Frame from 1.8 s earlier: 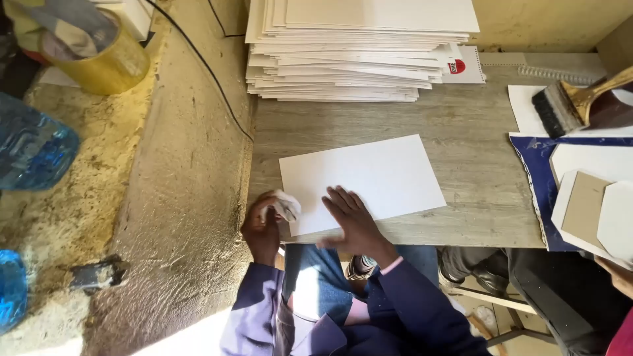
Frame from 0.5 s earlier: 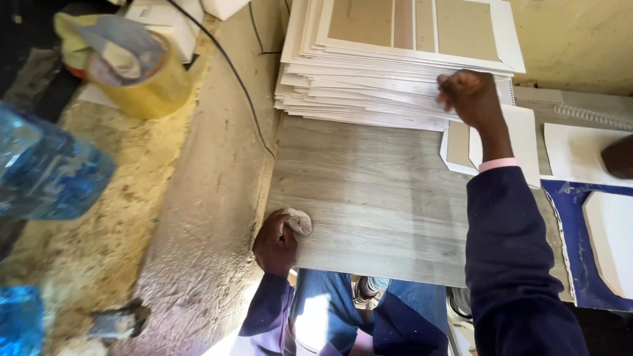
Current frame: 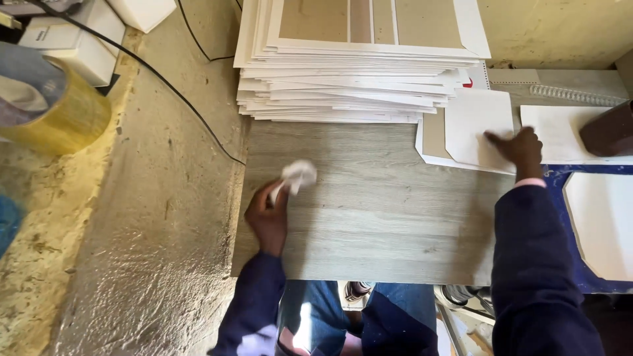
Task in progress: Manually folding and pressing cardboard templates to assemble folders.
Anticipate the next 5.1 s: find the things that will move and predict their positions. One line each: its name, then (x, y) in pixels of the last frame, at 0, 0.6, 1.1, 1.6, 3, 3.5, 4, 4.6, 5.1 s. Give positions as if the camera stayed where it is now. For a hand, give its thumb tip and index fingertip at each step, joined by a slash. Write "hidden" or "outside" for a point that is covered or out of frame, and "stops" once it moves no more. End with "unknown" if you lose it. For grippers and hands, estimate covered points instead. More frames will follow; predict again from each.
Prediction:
white-covered cardboard folder: (467, 131) (469, 155) (410, 279) (368, 282) (352, 225) stops
crumpled white cloth: (296, 177) (354, 143) stops
left hand: (283, 187)/(281, 181) (358, 285)/(362, 297) (343, 280)/(352, 280) (342, 259)/(345, 260) (308, 184)/(302, 175) (345, 192)/(341, 178) (344, 199)/(346, 188) (326, 197)/(321, 183) (317, 196)/(318, 190)
right hand: (484, 134)/(524, 134) (504, 179)/(506, 191) (473, 284)/(459, 274) (421, 244)/(401, 234) (405, 188)/(417, 177) (344, 204)/(354, 181) (352, 198)/(353, 194) (360, 199)/(373, 179) (375, 200)/(403, 181)

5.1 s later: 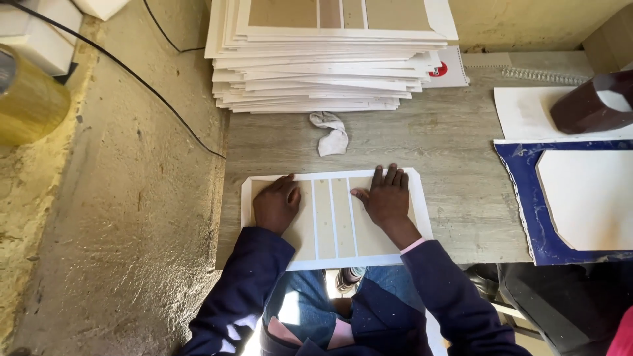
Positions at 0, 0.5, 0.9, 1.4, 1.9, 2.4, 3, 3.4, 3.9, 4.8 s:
white-covered cardboard folder: (332, 220) (334, 220) (333, 221) (333, 222) (334, 231) (329, 278) (377, 220) (335, 207) (333, 213) (332, 211)
crumpled white cloth: (330, 133) (324, 134) (393, 145) (305, 146) (277, 140) (297, 130) stops
left hand: (296, 189)/(297, 183) (288, 187)/(286, 179) (285, 187)/(285, 180) (287, 190)/(285, 182) (317, 236)/(299, 249) (273, 266)/(264, 261) (306, 276)/(303, 273) (271, 172)/(265, 166) (318, 187)/(318, 174) (298, 184)/(288, 169)
right hand: (354, 190)/(381, 170) (322, 167)/(316, 160) (397, 175)/(401, 171) (315, 179)/(305, 177) (298, 157)/(288, 145) (318, 206)/(311, 180) (398, 139)/(387, 123) (388, 167)/(390, 157) (328, 187)/(334, 166) (343, 186)/(360, 173)

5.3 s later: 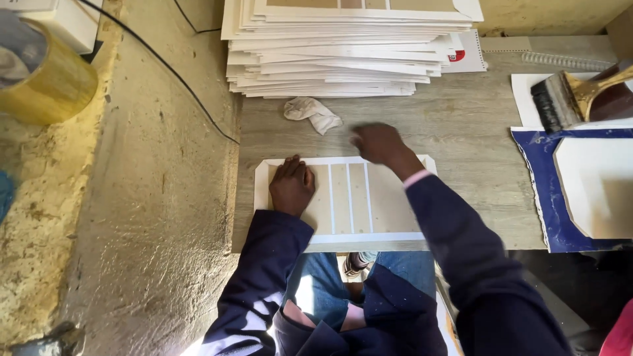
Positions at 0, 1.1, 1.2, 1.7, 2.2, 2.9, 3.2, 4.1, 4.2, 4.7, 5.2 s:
white-covered cardboard folder: (348, 200) (346, 200) (347, 199) (346, 198) (356, 209) (358, 246) (354, 232) (357, 237) (359, 237) (356, 239) (352, 232)
crumpled white cloth: (313, 113) (369, 124) (341, 128) (260, 135) (298, 113) stops
left hand: (306, 168)/(305, 163) (302, 167)/(296, 156) (302, 167)/(297, 158) (316, 177)/(313, 179) (284, 270)/(298, 259) (286, 182)/(295, 179) (305, 145)/(306, 140) (310, 155)/(312, 146) (307, 157)/(309, 151) (311, 160)/(314, 156) (301, 157)/(302, 155)
right hand: (351, 139)/(354, 131) (369, 153)/(371, 150) (345, 166)/(343, 161) (268, 165)/(270, 161) (363, 174)/(366, 174) (376, 150)/(370, 147) (391, 138)/(392, 134) (401, 147)/(401, 148) (405, 146)/(405, 148) (396, 153)/(387, 151) (338, 170)/(346, 144)

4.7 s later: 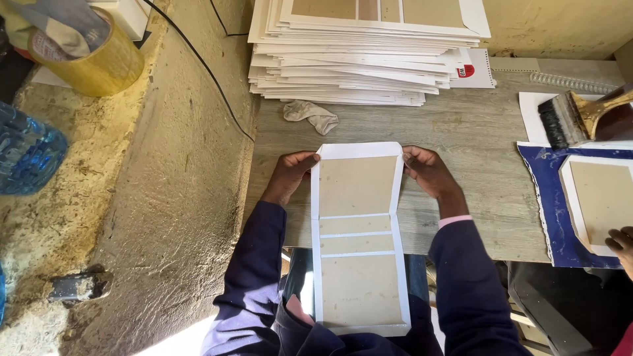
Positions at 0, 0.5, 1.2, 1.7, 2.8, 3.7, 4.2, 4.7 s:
left hand: (320, 157)/(323, 154) (310, 157)/(312, 154) (324, 179)/(325, 165) (327, 177)/(327, 162) (297, 175)/(300, 165) (309, 147)/(312, 142) (310, 158)/(309, 154) (311, 164)/(314, 158)
right hand: (401, 154)/(392, 152) (344, 170)/(354, 147) (333, 182)/(333, 178) (352, 174)/(357, 175) (325, 294)/(321, 282) (402, 163)/(398, 157) (392, 153)/(389, 154) (401, 158)/(396, 163)

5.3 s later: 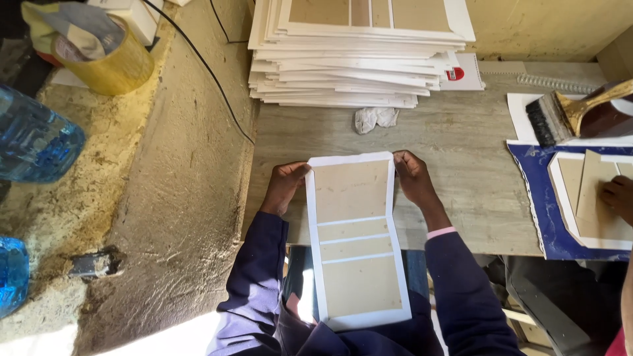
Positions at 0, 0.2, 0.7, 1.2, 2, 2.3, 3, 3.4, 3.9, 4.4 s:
white-covered cardboard folder: (355, 239) (357, 238) (356, 236) (358, 237) (361, 239) (359, 237) (356, 223) (373, 159) (353, 172) (353, 174)
crumpled white cloth: (375, 120) (375, 120) (375, 120) (375, 120) (373, 167) (413, 163) (421, 164) (442, 168) (371, 190) (354, 137)
left hand: (308, 166)/(313, 163) (313, 161)/(317, 157) (324, 178)/(323, 170) (328, 176)/(331, 168) (331, 179)/(336, 177) (315, 216)/(316, 220) (339, 227)/(330, 195) (364, 219)/(390, 175) (340, 175)/(315, 152) (345, 176)/(316, 153)
right hand: (397, 157)/(388, 162) (387, 164)/(381, 154) (330, 178)/(334, 170) (336, 180)/(359, 165) (381, 174)/(384, 170) (418, 172)/(422, 169) (426, 172)/(432, 171) (441, 168)/(445, 170) (381, 197)/(376, 194) (360, 148)/(360, 151)

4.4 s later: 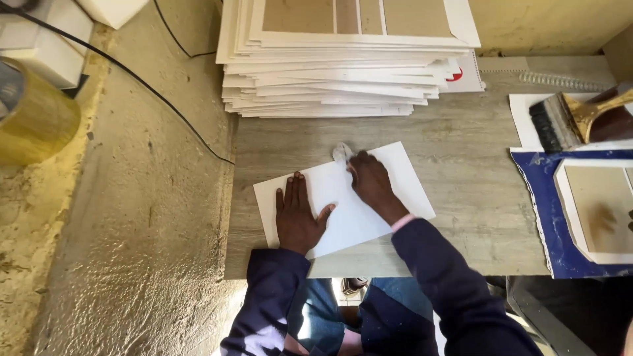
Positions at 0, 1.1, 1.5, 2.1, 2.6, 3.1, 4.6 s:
white-covered cardboard folder: (344, 201) (351, 206) (350, 207) (350, 208) (350, 208) (351, 207) (356, 212)
crumpled white cloth: (343, 155) (337, 226) (317, 164) (360, 216) (352, 163) (344, 231) (373, 204)
left hand: (335, 205)/(302, 177) (321, 194)/(309, 175) (315, 196)/(309, 178) (316, 198)/(307, 180) (313, 201)/(308, 182) (322, 204)/(312, 183) (314, 220)/(288, 198)
right hand: (351, 168)/(350, 170) (345, 250)/(342, 247) (325, 170)/(325, 172) (374, 225)/(373, 221) (364, 169)/(364, 168) (352, 245)/(350, 245) (389, 209)/(385, 213)

